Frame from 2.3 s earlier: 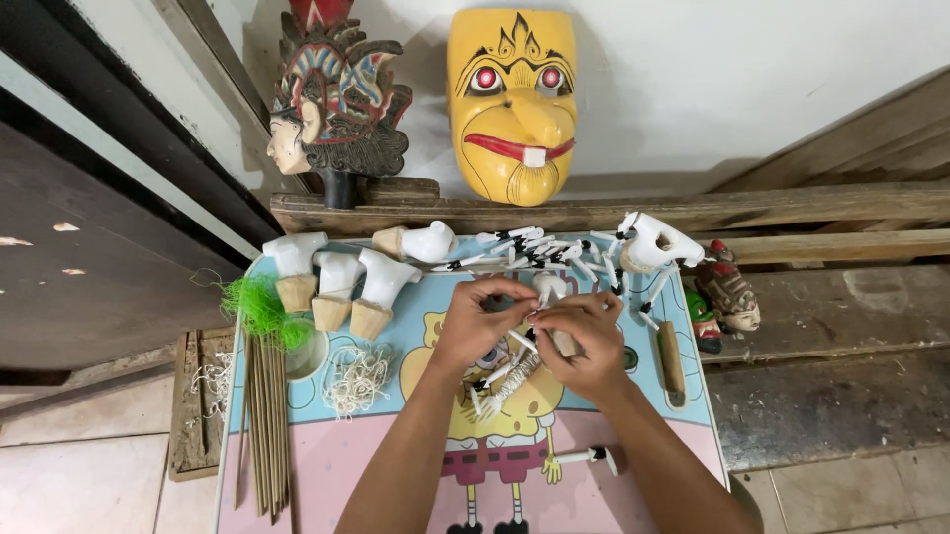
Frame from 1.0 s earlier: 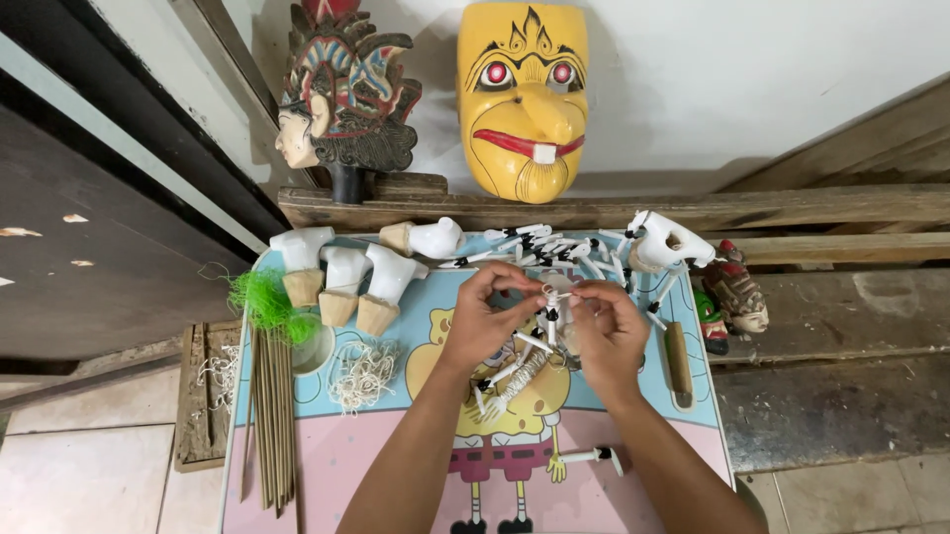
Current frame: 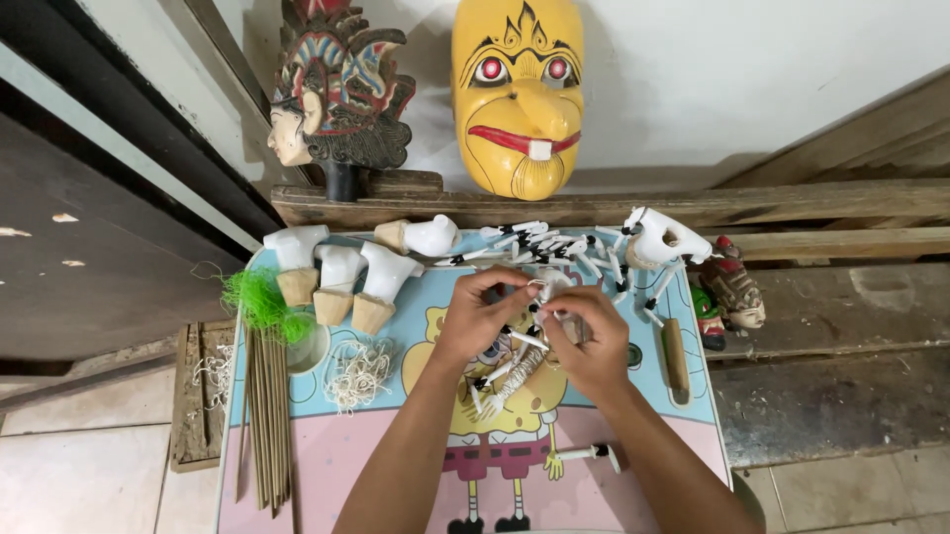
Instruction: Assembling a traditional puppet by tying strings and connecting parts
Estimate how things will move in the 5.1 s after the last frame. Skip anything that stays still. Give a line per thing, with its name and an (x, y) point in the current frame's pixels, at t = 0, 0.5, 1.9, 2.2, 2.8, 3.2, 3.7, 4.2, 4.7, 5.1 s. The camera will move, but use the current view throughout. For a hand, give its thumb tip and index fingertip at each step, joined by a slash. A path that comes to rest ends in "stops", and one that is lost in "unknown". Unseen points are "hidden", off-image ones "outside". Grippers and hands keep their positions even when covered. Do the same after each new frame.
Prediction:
right hand: (547, 312)/(543, 305) (551, 294)/(554, 290) (550, 296)/(546, 288) (551, 296)/(546, 289) (552, 300)/(545, 296) (555, 296)/(545, 295) (555, 298)/(553, 287) (536, 306)/(538, 290) (551, 299)/(544, 299) (536, 323)/(541, 324)

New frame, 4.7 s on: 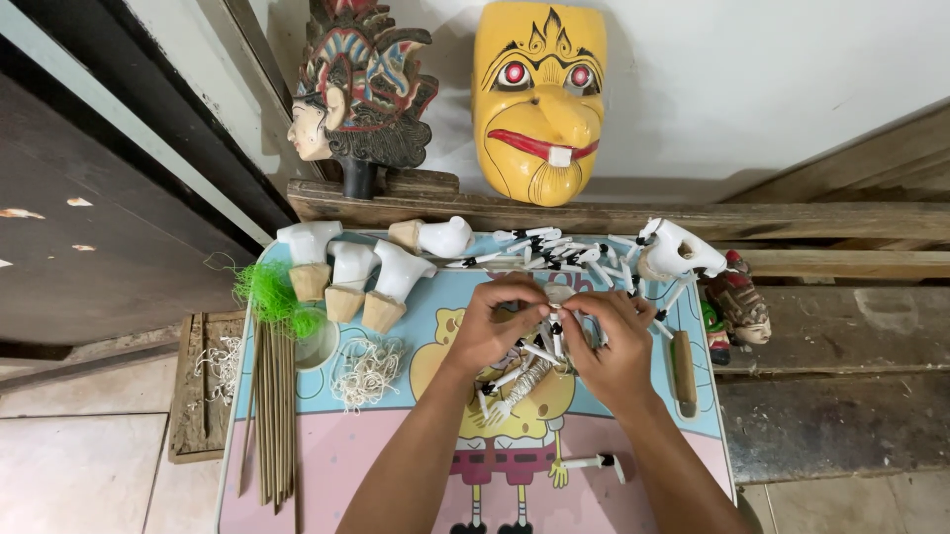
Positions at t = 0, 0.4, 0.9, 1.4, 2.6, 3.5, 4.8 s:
short white string: (554, 307) (552, 310) (551, 303) (552, 298) (555, 286) (554, 287) (548, 292)
left hand: (552, 305)/(557, 308) (552, 308)/(560, 304) (551, 294)/(554, 297) (558, 309)/(558, 297) (549, 290)/(553, 288) (554, 292)/(552, 287) (546, 294)/(546, 293)
right hand: (565, 305)/(559, 304) (549, 328)/(555, 329) (566, 319)/(563, 321) (548, 321)/(546, 321) (568, 297)/(567, 288) (567, 293)/(569, 284) (559, 296)/(559, 284)

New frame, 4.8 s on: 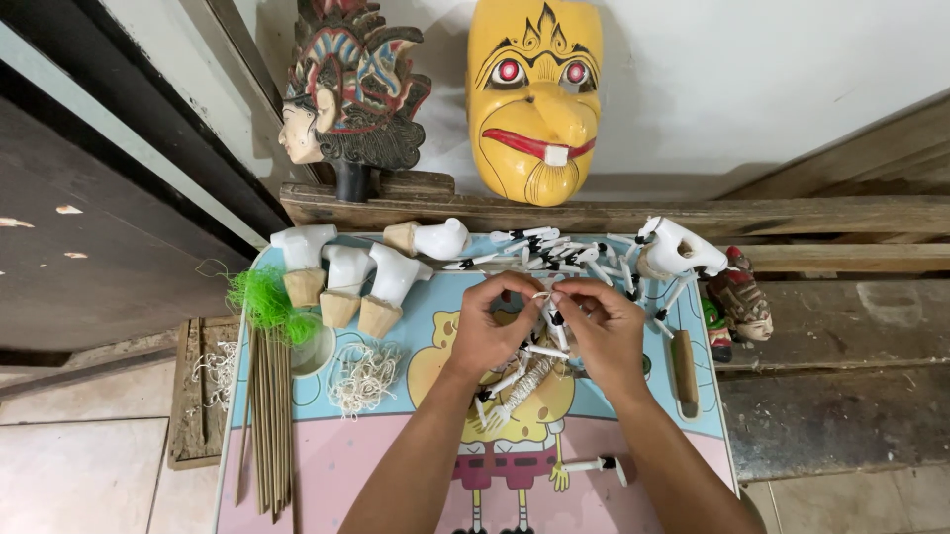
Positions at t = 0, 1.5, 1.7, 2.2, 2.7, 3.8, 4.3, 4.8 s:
right hand: (556, 297)/(556, 286) (558, 298)/(557, 286) (564, 298)/(562, 287) (563, 309)/(563, 299) (560, 301)/(562, 294) (557, 310)/(559, 312) (578, 295)/(570, 285) (552, 332)/(545, 307)

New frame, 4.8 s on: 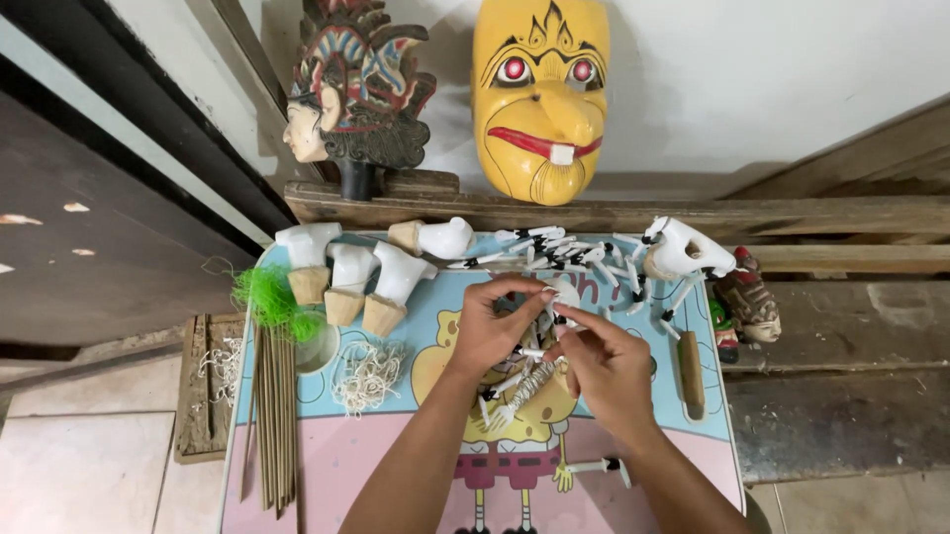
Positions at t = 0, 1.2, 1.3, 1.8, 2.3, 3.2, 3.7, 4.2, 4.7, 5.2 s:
right hand: (560, 334)/(552, 309) (566, 307)/(565, 305) (565, 306)/(562, 306) (569, 308)/(565, 304) (568, 311)/(567, 305) (567, 302)/(568, 292) (573, 305)/(561, 292) (572, 304)/(558, 297) (574, 303)/(569, 301) (576, 306)/(561, 306)

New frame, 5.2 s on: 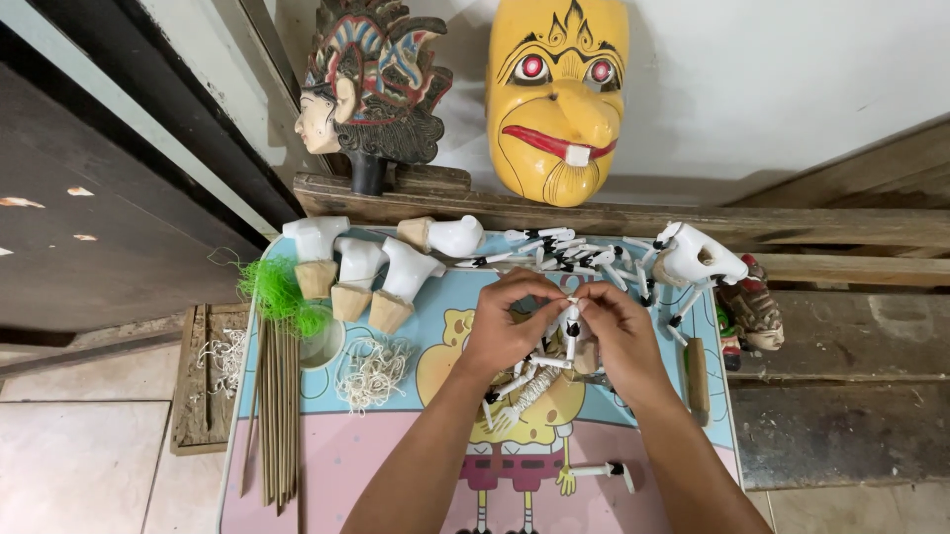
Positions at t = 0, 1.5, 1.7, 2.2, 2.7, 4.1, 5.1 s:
right hand: (583, 307)/(569, 307) (577, 309)/(567, 311) (577, 309)/(568, 311) (577, 307)/(567, 308) (579, 309)/(570, 309) (575, 304)/(574, 299) (575, 298)/(577, 287)

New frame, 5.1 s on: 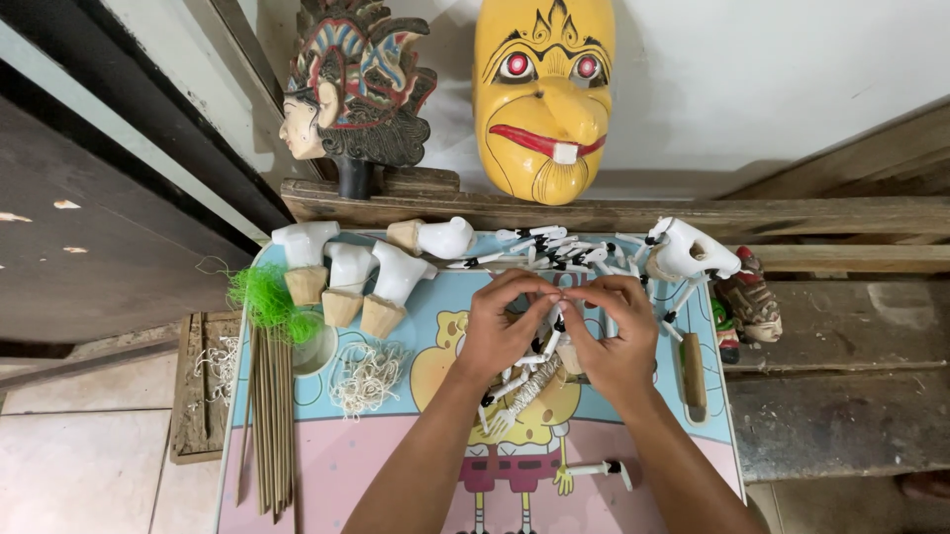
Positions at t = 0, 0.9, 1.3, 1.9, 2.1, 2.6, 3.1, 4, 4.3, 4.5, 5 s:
left hand: (556, 294)/(560, 291) (556, 292)/(558, 288) (560, 300)/(562, 296) (562, 297)/(564, 294) (561, 298)/(562, 295) (559, 295)/(560, 293) (552, 294)/(553, 296) (543, 291)/(545, 297) (534, 288)/(536, 295) stops
right hand: (566, 296)/(567, 285) (576, 306)/(575, 289) (574, 308)/(570, 289) (575, 304)/(571, 294) (567, 305)/(568, 292) (563, 308)/(566, 292) (559, 306)/(563, 295) (552, 307)/(557, 302) stops

